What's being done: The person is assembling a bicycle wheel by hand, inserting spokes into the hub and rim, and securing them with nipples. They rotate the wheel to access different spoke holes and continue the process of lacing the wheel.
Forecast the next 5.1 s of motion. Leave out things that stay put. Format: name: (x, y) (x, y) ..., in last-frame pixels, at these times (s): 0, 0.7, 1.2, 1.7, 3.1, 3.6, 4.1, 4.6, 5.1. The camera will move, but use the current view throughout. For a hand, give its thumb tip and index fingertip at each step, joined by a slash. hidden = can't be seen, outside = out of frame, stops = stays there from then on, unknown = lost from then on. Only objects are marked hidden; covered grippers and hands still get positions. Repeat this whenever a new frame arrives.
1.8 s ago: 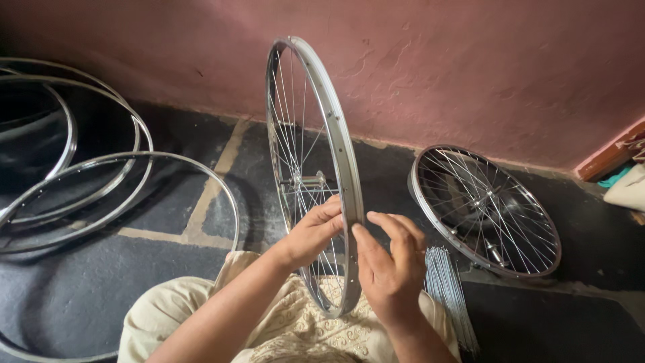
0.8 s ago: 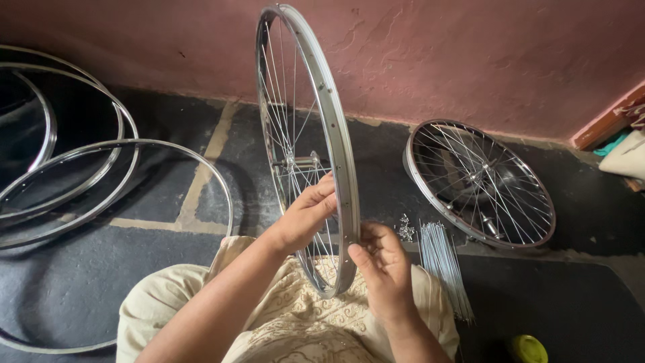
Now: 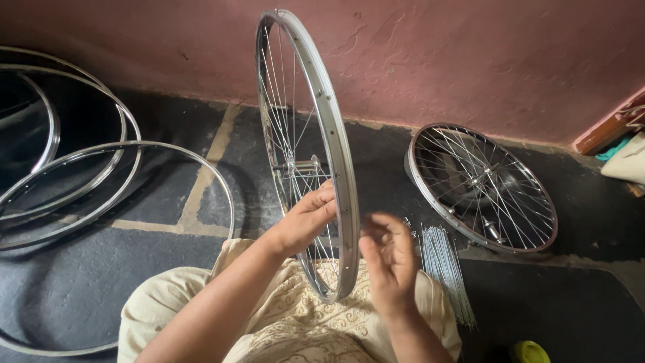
partly laced bicycle wheel: (303, 163) (299, 164) (298, 165) (297, 166) (290, 165) (291, 170) (287, 170) (277, 166) (271, 160)
left hand: (345, 205)/(355, 214) (335, 208)/(348, 206) (335, 211)/(344, 207) (330, 214)/(335, 211) (250, 207)/(229, 155) (212, 260)/(203, 195) (203, 266)/(188, 204) (181, 253)/(164, 185) (159, 243)/(141, 172)
right hand: (360, 241)/(367, 220) (328, 250)/(347, 213) (327, 253)/(354, 217) (326, 271)/(348, 234) (260, 304)/(240, 296) (414, 257)/(413, 240) (381, 304)/(384, 304) (463, 294)/(467, 292) (420, 181)/(417, 172)

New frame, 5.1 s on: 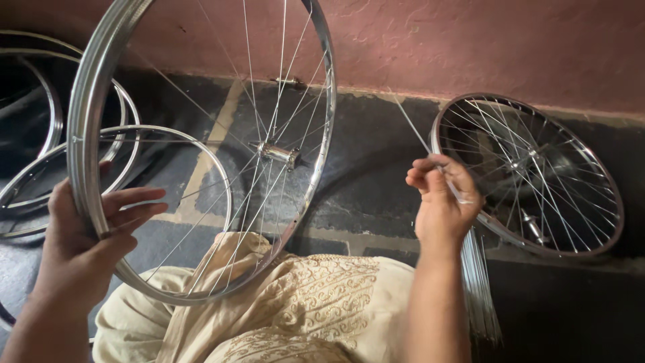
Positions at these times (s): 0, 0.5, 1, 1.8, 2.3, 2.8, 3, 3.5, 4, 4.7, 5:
partly laced bicycle wheel: (258, 147) (252, 149) (254, 149) (259, 148) (281, 160) (277, 165) (271, 168) (265, 170) (265, 168) (267, 170) (278, 165)
thin metal spoke: (425, 147) (370, 172) (367, 171) (345, 168) (286, 161) (254, 166) (235, 177) (202, 164) (215, 158) (217, 154) (227, 177)
left hand: (131, 244)/(103, 167) (116, 238)/(79, 156) (116, 237)/(79, 156) (139, 251)/(107, 172) (186, 185)/(192, 166) (201, 157)/(206, 155) (172, 173)/(175, 172) (110, 159)/(119, 162) (184, 123)/(119, 123) (170, 134)/(186, 118) (166, 199)/(184, 179)
right hand: (438, 172)/(435, 160) (429, 175)/(409, 175) (419, 174)/(399, 175) (379, 171)/(368, 168) (324, 177)/(323, 171) (325, 181)/(328, 174) (317, 184)/(321, 179) (311, 188)/(315, 182) (313, 188)/(315, 181) (314, 188)/(316, 181) (322, 183)/(325, 178)

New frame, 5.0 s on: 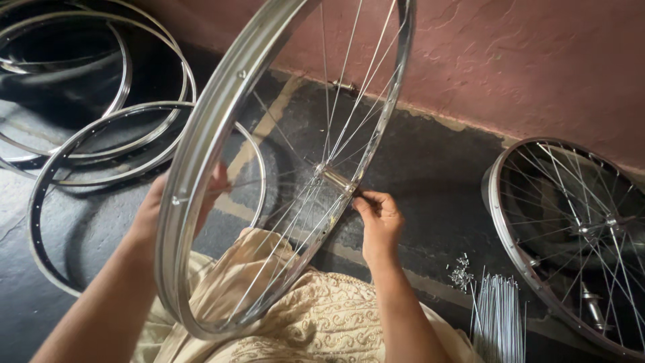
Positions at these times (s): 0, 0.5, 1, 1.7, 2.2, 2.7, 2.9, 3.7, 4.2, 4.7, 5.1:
partly laced bicycle wheel: (319, 173) (315, 172) (339, 177) (317, 164) (325, 146) (333, 138) (340, 143) (348, 176) (358, 178) (348, 172) (349, 173)
left hand: (203, 189)/(224, 171) (198, 311)/(228, 273) (207, 296)/(217, 251) (192, 302)/(170, 294) (217, 225)/(211, 209) (238, 191)/(238, 171) (238, 191)/(236, 178) (328, 205)/(364, 208) (370, 226)/(377, 224) (366, 223)/(374, 223) (376, 222)/(384, 227)
right hand: (357, 199)/(362, 194) (330, 215)/(326, 213) (332, 215)/(325, 209) (349, 204)/(346, 208) (443, 253)/(451, 248) (455, 249)/(454, 253) (446, 231)/(448, 235) (309, 323)/(309, 317) (324, 318)/(320, 314) (354, 324)/(353, 325) (420, 272)/(431, 258)

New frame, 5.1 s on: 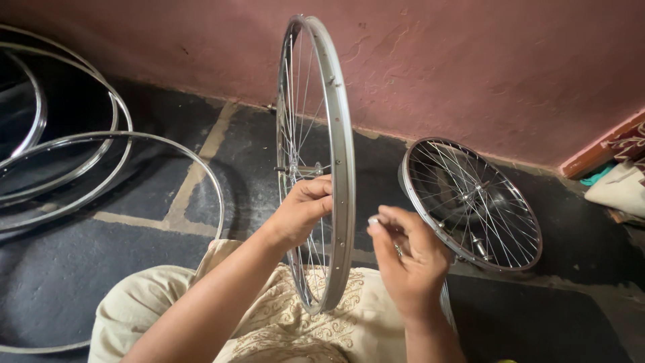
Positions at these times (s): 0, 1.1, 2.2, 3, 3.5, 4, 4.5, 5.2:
small metal spoke nipple: (373, 221) (334, 204) hidden hidden hidden hidden hidden hidden
left hand: (337, 203)/(343, 206) (332, 199)/(340, 198) (323, 206)/(339, 203) (329, 206)/(341, 201) (329, 206)/(341, 205) (317, 211)/(328, 198) (319, 206)/(328, 203) (317, 203)/(325, 216)
right hand: (376, 226)/(381, 213) (337, 219)/(335, 202) (330, 225)/(336, 199) (312, 142)/(320, 83) (314, 287)/(363, 240) (305, 302)/(332, 266) (303, 302)/(325, 268) (302, 304)/(324, 270)

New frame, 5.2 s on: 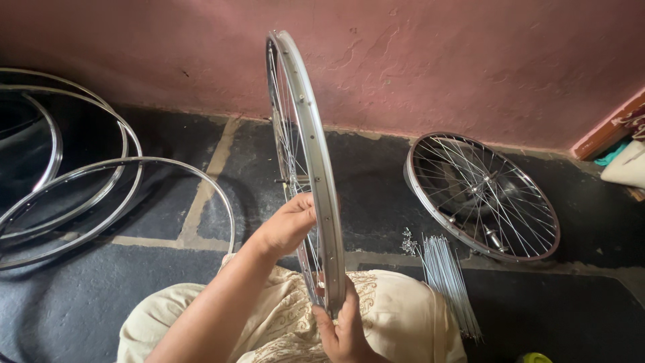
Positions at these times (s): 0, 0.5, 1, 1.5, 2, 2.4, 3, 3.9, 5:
partly laced bicycle wheel: (304, 179) (307, 179) (308, 178) (311, 176) (296, 172) (285, 184) (281, 183) (272, 182) (279, 181)
left hand: (323, 210)/(333, 221) (330, 206)/(342, 215) (330, 215)/(336, 209) (332, 210)/(353, 199) (267, 220)/(241, 171) (241, 208)/(216, 152) (212, 309)/(187, 268) (170, 286)/(151, 215) (174, 267)/(158, 193)
right hand: (319, 311)/(337, 275) (320, 308)/(339, 273) (318, 306)/(337, 272) (306, 309)/(322, 272) (232, 318)/(236, 292) (229, 342)/(213, 316) (264, 306)/(244, 307) (437, 287)/(441, 283) (385, 187)/(387, 177)

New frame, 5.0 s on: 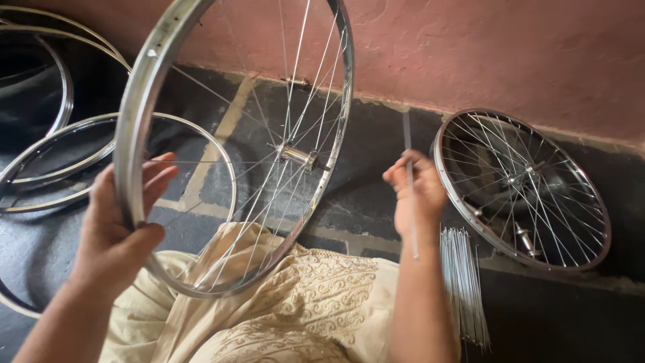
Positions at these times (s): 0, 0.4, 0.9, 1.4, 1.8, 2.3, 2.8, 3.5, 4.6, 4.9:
partly laced bicycle wheel: (278, 151) (276, 148) (276, 148) (290, 151) (296, 154) (289, 161) (289, 161) (292, 159) (303, 152) (303, 155)
thin metal spoke: (411, 186) (385, 184) (377, 183) (353, 180) (335, 172) (332, 174) (240, 134) (251, 113) hidden hidden
left hand: (155, 234)/(137, 153) (133, 223)/(109, 137) (133, 224)/(107, 136) (166, 236)/(139, 155) (169, 173)/(197, 144) (264, 147)/(270, 149) (157, 110)/(170, 107) (277, 64)/(228, 43) (173, 212)/(199, 190) (192, 232)/(187, 170)
right hand: (402, 168)/(406, 157) (387, 181)/(375, 175) (376, 178)/(364, 174) (354, 177)/(354, 176) (331, 172)/(334, 169) (331, 178)/(333, 173) (330, 180)/(333, 176) (327, 182)/(331, 176) (315, 186)/(310, 178) (321, 183)/(317, 171)

